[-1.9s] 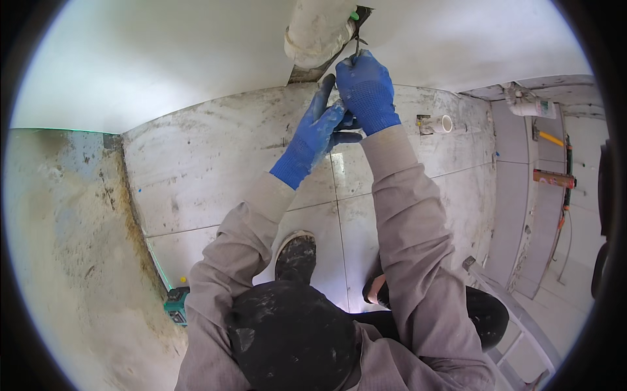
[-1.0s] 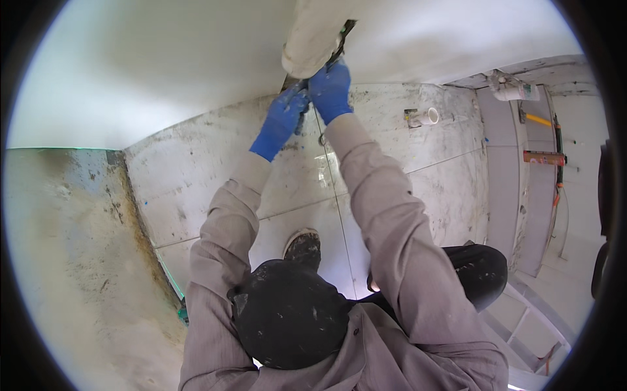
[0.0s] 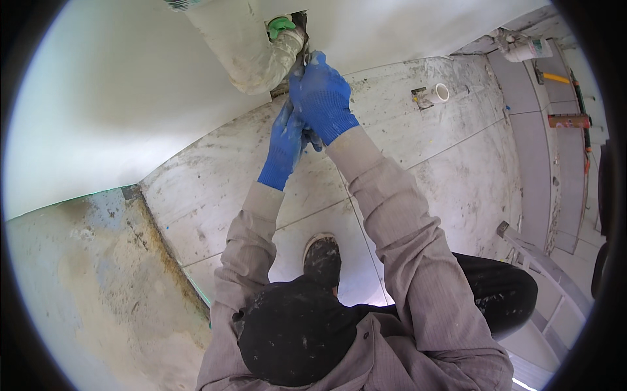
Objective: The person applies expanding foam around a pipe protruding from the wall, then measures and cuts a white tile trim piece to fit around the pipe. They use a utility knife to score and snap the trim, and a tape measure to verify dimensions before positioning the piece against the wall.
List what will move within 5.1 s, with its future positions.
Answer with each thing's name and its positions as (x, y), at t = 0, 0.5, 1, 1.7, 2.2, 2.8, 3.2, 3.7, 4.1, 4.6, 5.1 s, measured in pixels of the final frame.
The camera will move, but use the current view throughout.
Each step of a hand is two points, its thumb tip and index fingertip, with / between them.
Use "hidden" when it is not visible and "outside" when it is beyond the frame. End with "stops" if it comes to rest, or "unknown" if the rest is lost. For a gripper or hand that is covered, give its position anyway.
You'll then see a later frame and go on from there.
blue and black utility knife: (305, 59) (301, 67) hidden hidden (305, 62) (301, 61) (306, 75) (374, 152) (393, 165) (412, 180) (427, 192)
left hand: (301, 106)/(303, 94) (291, 110)/(293, 96) (275, 102)/(280, 91) (274, 98)/(279, 95) (299, 110)/(299, 96) (293, 111)/(298, 101) (300, 119)/(304, 108) (316, 52)/(314, 52) (308, 49)/(309, 50) (310, 123)/(308, 109) (310, 185)/(312, 163)
right hand: (296, 71)/(314, 69) (294, 66)/(306, 70) (278, 65)/(288, 64) (276, 67)/(284, 65) (294, 70)/(305, 71) (291, 67)/(303, 71) (295, 81)/(301, 87) (363, 134)/(361, 131) (373, 174)/(378, 165) (483, 224)/(478, 212) (420, 205)/(415, 180)

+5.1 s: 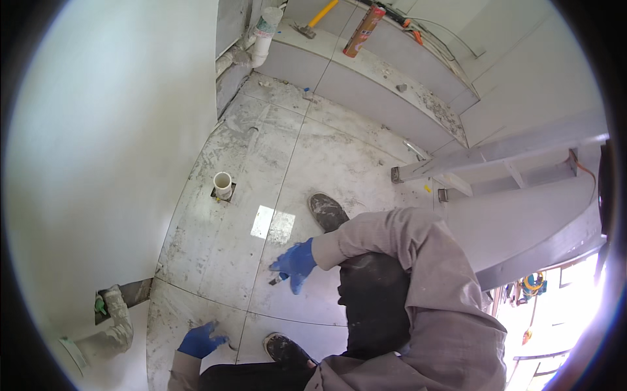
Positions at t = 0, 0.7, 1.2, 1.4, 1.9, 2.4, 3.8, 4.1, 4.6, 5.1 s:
blue and black utility knife: (279, 279) (292, 260) stops
pink expanding foam can with straw: (363, 31) (363, 31) (373, 37) (349, 96) (299, 167) (313, 211) hidden hidden hidden hidden
left hand: (222, 338)/(211, 322) (262, 248)/(251, 244) (263, 199)/(249, 197) (268, 122)/(262, 113) (260, 90)/(265, 94) (259, 102)/(258, 102) unknown
right hand: (287, 288)/(270, 273) (370, 41)/(375, 39) (371, 20)/(375, 16) (344, 91)/(346, 72) (291, 168)/(288, 146) (313, 192)/(308, 176) unknown

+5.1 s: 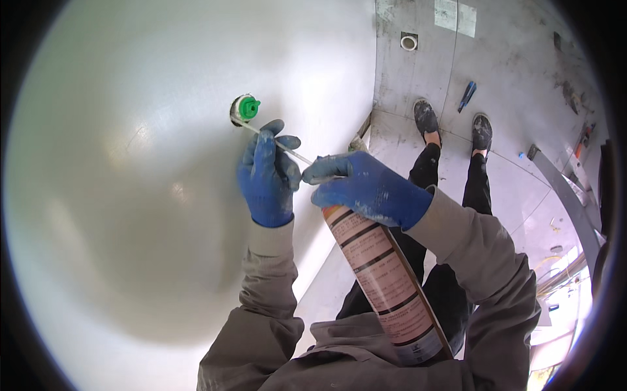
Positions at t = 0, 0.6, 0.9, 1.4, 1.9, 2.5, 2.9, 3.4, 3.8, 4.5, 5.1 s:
pink expanding foam can with straw: (384, 279) (399, 286) (397, 290) (394, 291) (392, 295) (409, 284) (415, 280) (412, 278) (410, 275) (413, 271) (487, 258)
left hand: (263, 138)/(278, 127) (257, 136)/(274, 131) (254, 135)/(271, 130) (250, 136)/(268, 129) (247, 133)/(267, 123) (261, 136)/(277, 127) (269, 139)/(287, 128) (268, 135)/(289, 123) (269, 131)/(290, 119) (279, 124)/(303, 116) (425, 174)/(429, 165)
right hand: (316, 197)/(310, 191) (317, 235)/(295, 198) (310, 233)/(293, 204) (306, 233)/(293, 212) (301, 238)/(288, 211) (325, 223)/(314, 200) (335, 220)/(321, 191) (337, 215)/(331, 197) (337, 215)/(328, 191) (347, 208)/(332, 178) (453, 218)/(441, 203)

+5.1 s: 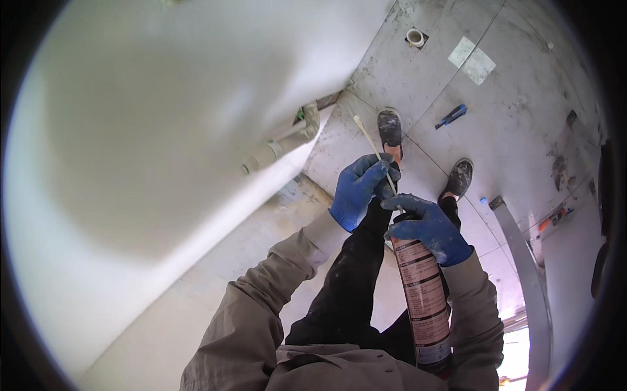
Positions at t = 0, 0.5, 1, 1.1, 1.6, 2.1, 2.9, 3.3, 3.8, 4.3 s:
pink expanding foam can with straw: (424, 293) (412, 258) (406, 183) (406, 174) (394, 172) (390, 175) (387, 176) (392, 175) (389, 175) (397, 175)
left hand: (379, 163)/(387, 157) (350, 197)/(354, 188) (337, 142)/(348, 133) (336, 135)/(348, 126) (321, 120)/(329, 114) (318, 122)/(323, 114) (316, 124)/(321, 113) (319, 124)/(324, 115) (320, 126)/(322, 117) (324, 124)/(330, 117)
right hand: (397, 228)/(386, 205) (385, 200)/(382, 186) (368, 161)/(362, 151) (366, 155)/(358, 146) (343, 144)/(338, 144) (342, 139)/(331, 140) (339, 141)/(331, 141) (345, 143)/(334, 142) (341, 144)/(330, 141) (346, 146)/(339, 144)

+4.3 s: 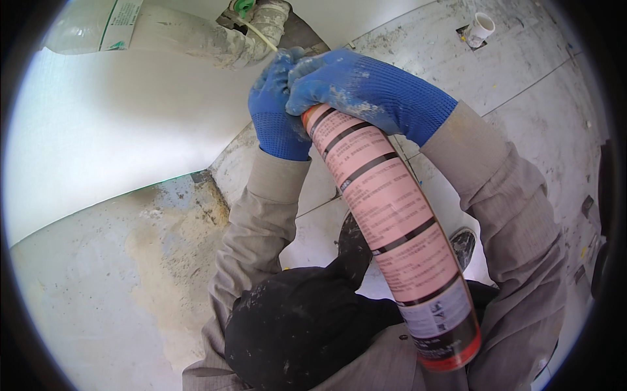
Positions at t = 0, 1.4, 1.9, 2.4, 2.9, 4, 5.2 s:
pink expanding foam can with straw: (397, 227) (379, 214) (380, 222) (386, 221) (388, 221) (410, 214) (485, 216)
left hand: (271, 56)/(291, 52) (298, 54)/(300, 37) (280, 48)/(294, 37) (281, 40)/(292, 35) (291, 40)/(301, 38) (272, 47)/(281, 42) (383, 137)/(387, 141)
right hand: (302, 118)/(286, 110) (309, 117)/(277, 85) (299, 101)/(273, 91) (306, 102)/(284, 94) (312, 101)/(288, 90) (299, 104)/(282, 100) (432, 134)/(429, 129)

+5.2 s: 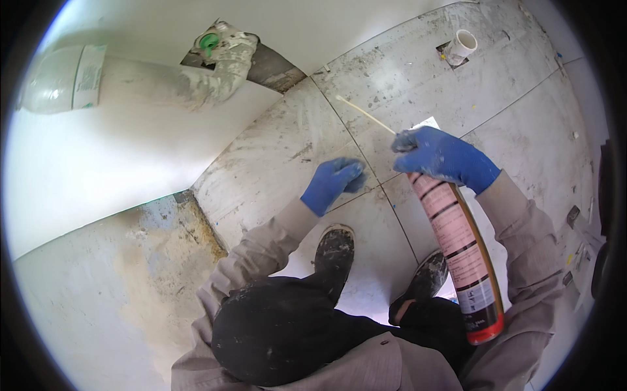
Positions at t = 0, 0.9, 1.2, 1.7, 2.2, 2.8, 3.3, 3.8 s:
pink expanding foam can with straw: (457, 244) (432, 231) (378, 248) (393, 275) (385, 274) (374, 277) (364, 282) (367, 275)
left hand: (355, 163)/(361, 166) (295, 214)/(299, 197) (248, 102)/(282, 96) (235, 83)/(257, 85) (223, 79)/(246, 73) (217, 79)/(243, 72) (209, 83)/(239, 71) (203, 87)/(233, 68)
right hand: (403, 163)/(402, 156) (383, 150)/(373, 126) (279, 137)/(285, 124) (260, 158)/(256, 145) (258, 146)/(239, 143) (255, 155)/(235, 147) (235, 155)/(239, 155) (241, 156)/(249, 155)

